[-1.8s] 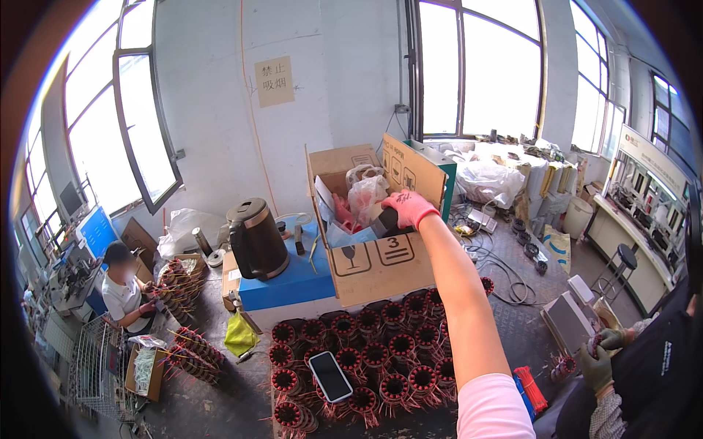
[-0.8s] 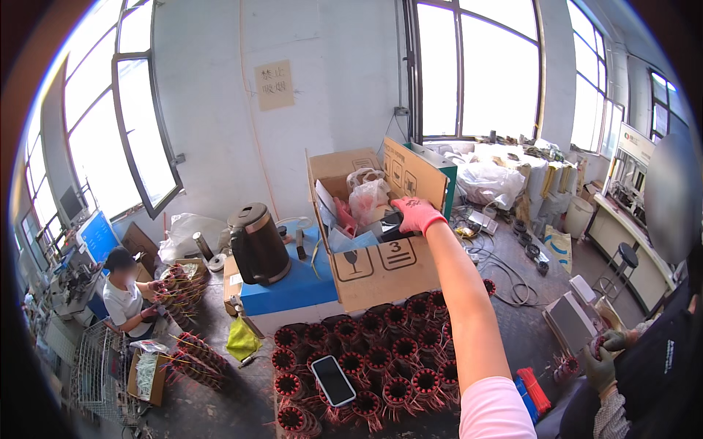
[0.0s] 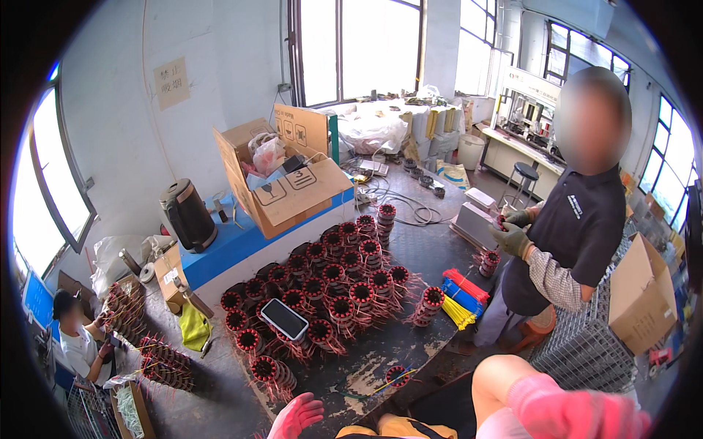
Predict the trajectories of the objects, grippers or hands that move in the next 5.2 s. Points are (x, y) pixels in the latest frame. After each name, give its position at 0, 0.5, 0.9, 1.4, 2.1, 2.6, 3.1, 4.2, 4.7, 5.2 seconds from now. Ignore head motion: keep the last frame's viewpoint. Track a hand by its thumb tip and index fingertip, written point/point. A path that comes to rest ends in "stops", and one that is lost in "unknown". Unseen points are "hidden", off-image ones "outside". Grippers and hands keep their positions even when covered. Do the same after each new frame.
left hand: (294, 399)/(308, 396) (307, 407)/(317, 405) (310, 409)/(313, 405) (304, 407)/(308, 405) (297, 402)/(303, 400) (284, 407)/(289, 404) (336, 394)/(328, 389) (411, 382)/(394, 364) (407, 381)/(390, 363) (323, 431)/(313, 410)

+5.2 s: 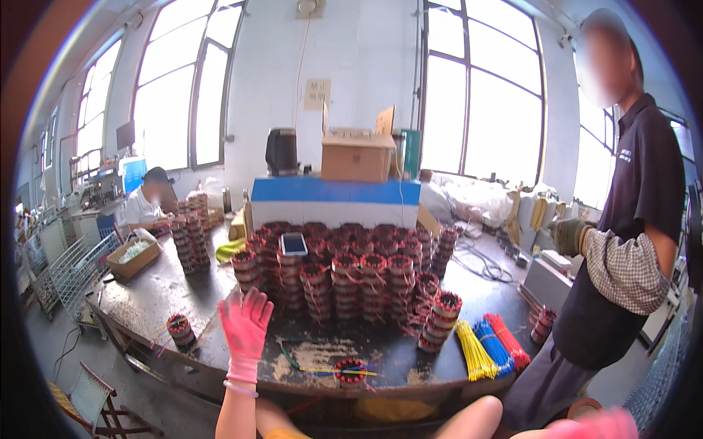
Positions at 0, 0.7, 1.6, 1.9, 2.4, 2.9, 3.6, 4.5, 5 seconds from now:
red-wound stator with yellow and blue leads: (350, 372) (350, 372) (350, 372) (350, 372) (371, 374) (370, 380) (373, 383) (370, 380) (359, 381)
left hand: (220, 303)/(237, 286) (271, 343)/(278, 332) (296, 337)/(316, 329) (335, 385)/(336, 372) (379, 372)/(377, 364) (377, 372)/(377, 369) (377, 373)/(378, 371) (374, 370)/(375, 366) (363, 366)/(370, 355)

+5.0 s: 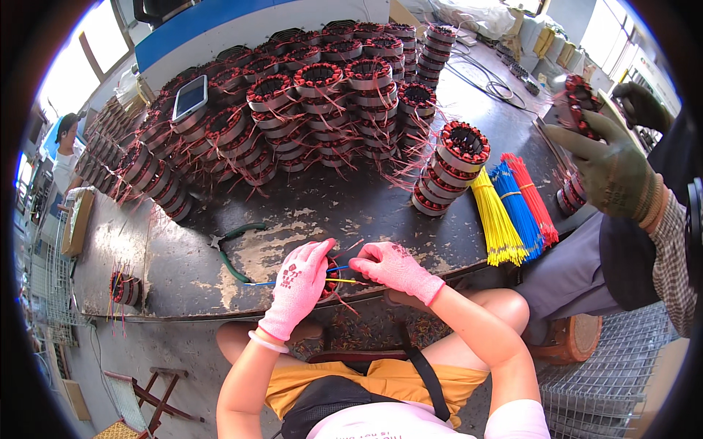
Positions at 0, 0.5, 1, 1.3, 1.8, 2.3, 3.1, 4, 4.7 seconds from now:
red-wound stator with yellow and blue leads: (326, 279) (326, 278) (338, 279) (330, 280) (330, 278) (331, 279) (334, 278) (335, 289) (307, 294)
left hand: (325, 263)/(331, 242) (319, 264)/(327, 245) (326, 260)/(334, 243) (317, 260)/(325, 244) (318, 263)/(325, 247) (312, 262)/(320, 247) (309, 259)/(317, 245) (319, 261)/(325, 244) (269, 254)/(269, 234)
right hand: (351, 263)/(364, 269) (392, 265)/(396, 269) (535, 242)/(542, 241) (535, 234)/(540, 235) (553, 223)/(555, 227) (539, 220)/(547, 222) (530, 209)/(530, 211) (566, 240)/(566, 247) (482, 347)/(476, 348)

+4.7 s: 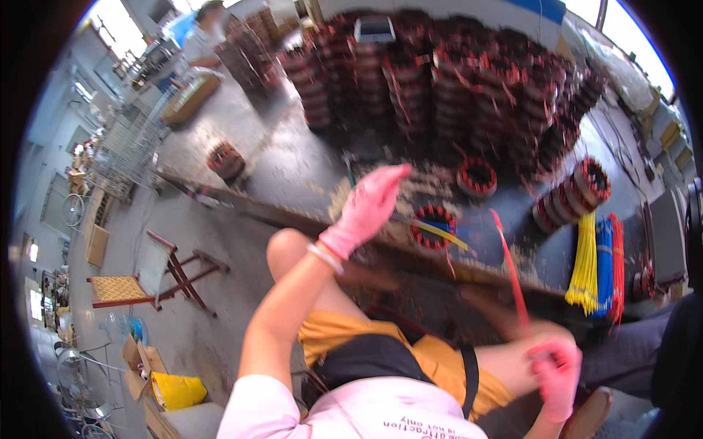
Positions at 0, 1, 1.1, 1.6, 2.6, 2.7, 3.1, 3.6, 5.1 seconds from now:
red-wound stator with yellow and blue leads: (434, 227) (434, 227) (434, 227) (434, 227) (434, 227) (434, 227) (434, 227) (434, 227) (443, 246)
red lead wire: (513, 277) hidden hidden (442, 246) (358, 245) (346, 250) (312, 263) (438, 246) (390, 219)
left hand: (397, 186)/(408, 169) (362, 178)/(364, 162) (364, 176)/(367, 161) (419, 212)/(425, 168) (454, 273)/(457, 255) (447, 277)/(445, 262) (424, 266)/(437, 253) (416, 251)/(436, 234) (452, 231)/(457, 225)
right hand: (533, 362)/(528, 359) (504, 315)/(501, 322) (497, 320)/(496, 327) (478, 299)/(476, 302) (472, 275)/(480, 265) (467, 275)/(475, 272) (537, 288)/(504, 255) (480, 400)/(486, 350) (475, 237)/(476, 228)

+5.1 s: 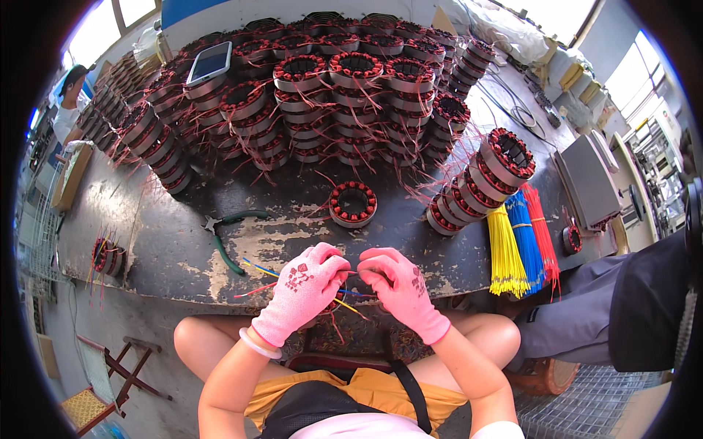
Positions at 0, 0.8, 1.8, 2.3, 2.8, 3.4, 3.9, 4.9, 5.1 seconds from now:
left hand: (339, 276)/(343, 268) (355, 282)/(352, 275) (354, 283)/(354, 277) (354, 283)/(354, 277) (353, 285)/(354, 278) (355, 286)/(356, 281) (350, 285)/(349, 282) stops
right hand: (367, 274)/(364, 265) (367, 269)/(368, 259) (363, 276)/(369, 274) (372, 278)/(369, 279) (369, 278)/(372, 263) (367, 282)/(367, 281) (372, 286)/(365, 266) stops

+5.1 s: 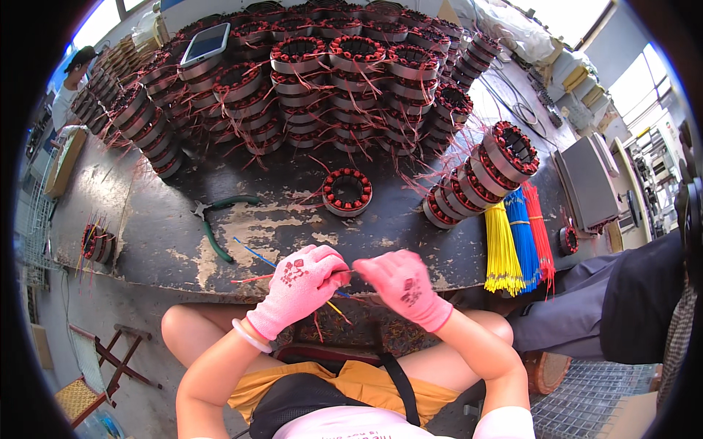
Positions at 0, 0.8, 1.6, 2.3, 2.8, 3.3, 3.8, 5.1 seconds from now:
red-wound stator with yellow and blue leads: (332, 290) (311, 285) (302, 284) (302, 284) (306, 276) (278, 265) (275, 262) hidden
red lead wire: (265, 278) (327, 270) (277, 280) (310, 281) (324, 266) (290, 250) (287, 251) hidden
green-handled cutting pliers: (212, 218) (212, 218) (216, 215) (272, 319) (389, 295) (354, 286) (345, 280) (340, 273)
left hand: (343, 277)/(340, 272) (311, 312)/(328, 259) (218, 219)/(203, 227) (269, 290)/(259, 289) (314, 308)/(313, 244) (284, 289)/(282, 230) (281, 291)/(282, 231) unknown
right hand: (371, 273)/(362, 257) (344, 265)/(357, 268) (337, 262)/(337, 255) (251, 358)/(258, 278) (383, 304)/(369, 294) (354, 293)/(349, 301) (345, 286)/(341, 296) (341, 275)/(341, 294)

